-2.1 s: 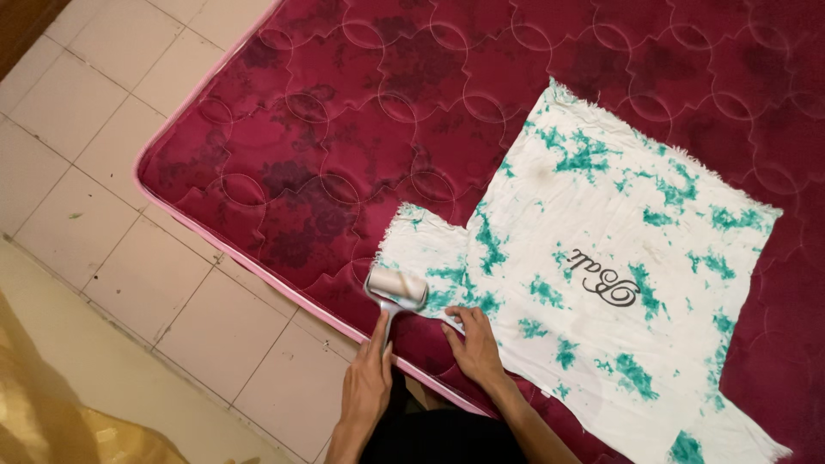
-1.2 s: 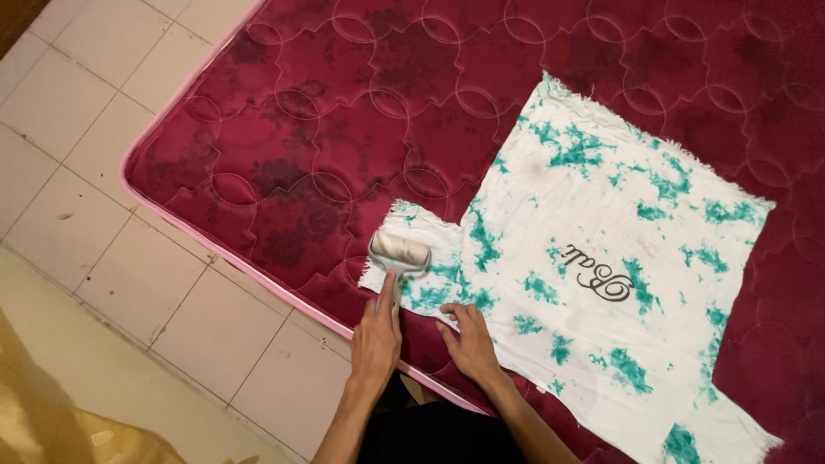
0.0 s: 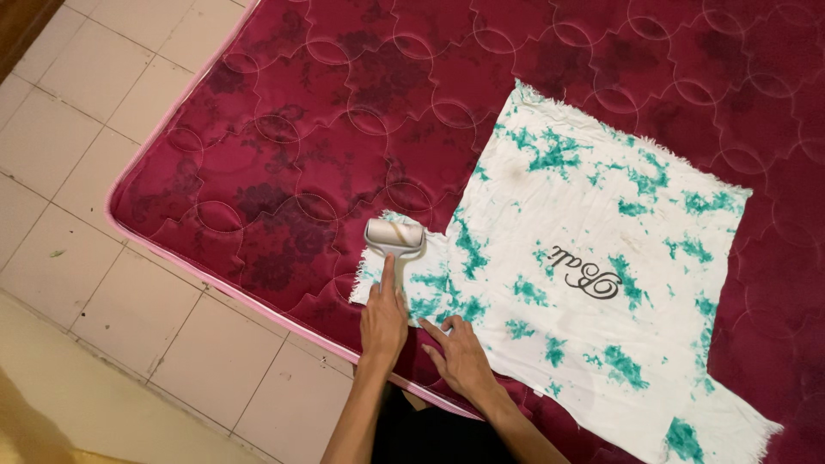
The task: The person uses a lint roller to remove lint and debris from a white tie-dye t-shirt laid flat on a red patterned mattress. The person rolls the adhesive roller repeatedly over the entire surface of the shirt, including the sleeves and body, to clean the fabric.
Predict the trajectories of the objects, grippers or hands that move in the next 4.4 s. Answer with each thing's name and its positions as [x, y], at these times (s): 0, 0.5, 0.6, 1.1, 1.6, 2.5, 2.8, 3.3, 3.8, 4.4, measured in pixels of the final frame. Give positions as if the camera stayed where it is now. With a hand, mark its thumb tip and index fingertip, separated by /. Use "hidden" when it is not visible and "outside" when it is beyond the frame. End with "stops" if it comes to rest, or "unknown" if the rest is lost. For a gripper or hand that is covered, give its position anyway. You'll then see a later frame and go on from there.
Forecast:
lint roller with gray handle: [393, 246] [391, 270] [389, 285] [388, 312] [390, 313] [332, 275] [322, 239] [322, 239] [322, 239] [396, 251]
left hand: [399, 290]/[387, 253] [398, 318]/[385, 281] [392, 335]/[382, 300] [389, 361]/[381, 327] [390, 359]/[367, 328] [346, 314]/[333, 306] [342, 284]/[303, 272] [377, 292]/[369, 292] [347, 304]/[312, 293] [402, 332]/[390, 325]
right hand: [427, 348]/[423, 319] [426, 348]/[423, 318] [425, 347]/[422, 317] [434, 327]/[433, 313] [385, 279]/[375, 267] [409, 224]/[409, 215] [414, 251]/[411, 244] [412, 226]/[415, 228] [420, 228]/[424, 219] [370, 294]/[383, 278]

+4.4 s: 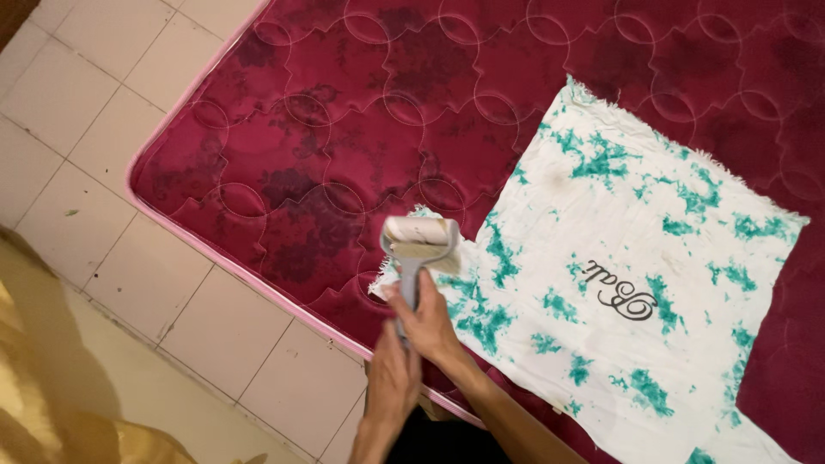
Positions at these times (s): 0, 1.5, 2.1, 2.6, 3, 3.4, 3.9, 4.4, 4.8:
lint roller with gray handle: [416, 249] [467, 271] [444, 254] [429, 240] [428, 240] [422, 235] [421, 231] [417, 213] [476, 280]
left hand: [415, 335]/[403, 325] [427, 235]/[415, 216] [422, 215]/[410, 210] [398, 216]/[391, 211] [407, 304]/[394, 273] [404, 304]/[384, 271] stops
right hand: [386, 292]/[399, 275] [482, 291]/[488, 276] [458, 277]/[465, 263] [438, 259]/[448, 247] [441, 253]/[449, 238] [436, 243]/[441, 227] [433, 241]/[440, 226] [426, 228]/[436, 215] [490, 298]/[496, 281]

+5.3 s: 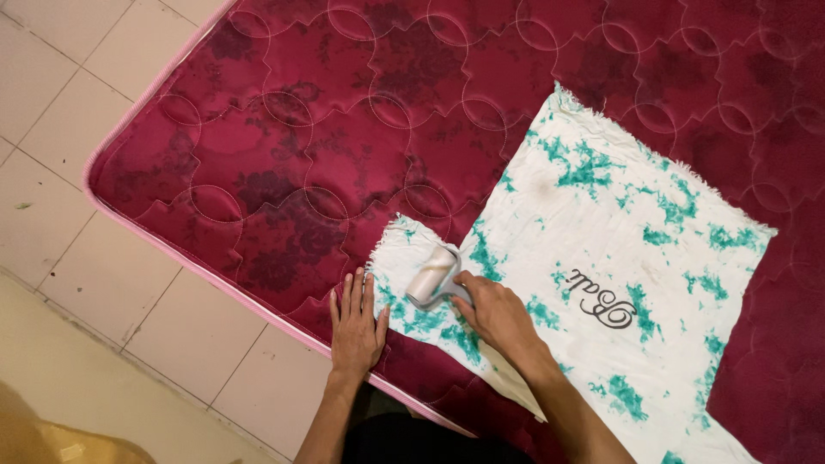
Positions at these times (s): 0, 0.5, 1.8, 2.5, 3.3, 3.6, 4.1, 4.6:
lint roller with gray handle: [440, 281] [422, 267] [424, 262] [411, 270] [392, 243] [387, 238] [442, 288] [432, 297]
left hand: [386, 307]/[366, 275] [389, 308]/[369, 275] [385, 295]/[363, 264] [403, 212]/[393, 210] [361, 237]/[354, 232] [388, 310]/[378, 286] [385, 318]/[379, 290] [383, 319]/[367, 288]
right hand: [452, 299]/[458, 281] [435, 286]/[443, 267] [439, 282]/[448, 262] [425, 288]/[432, 271] [401, 261]/[410, 245] [398, 254]/[406, 237] [462, 307]/[466, 289] [446, 316]/[449, 295]

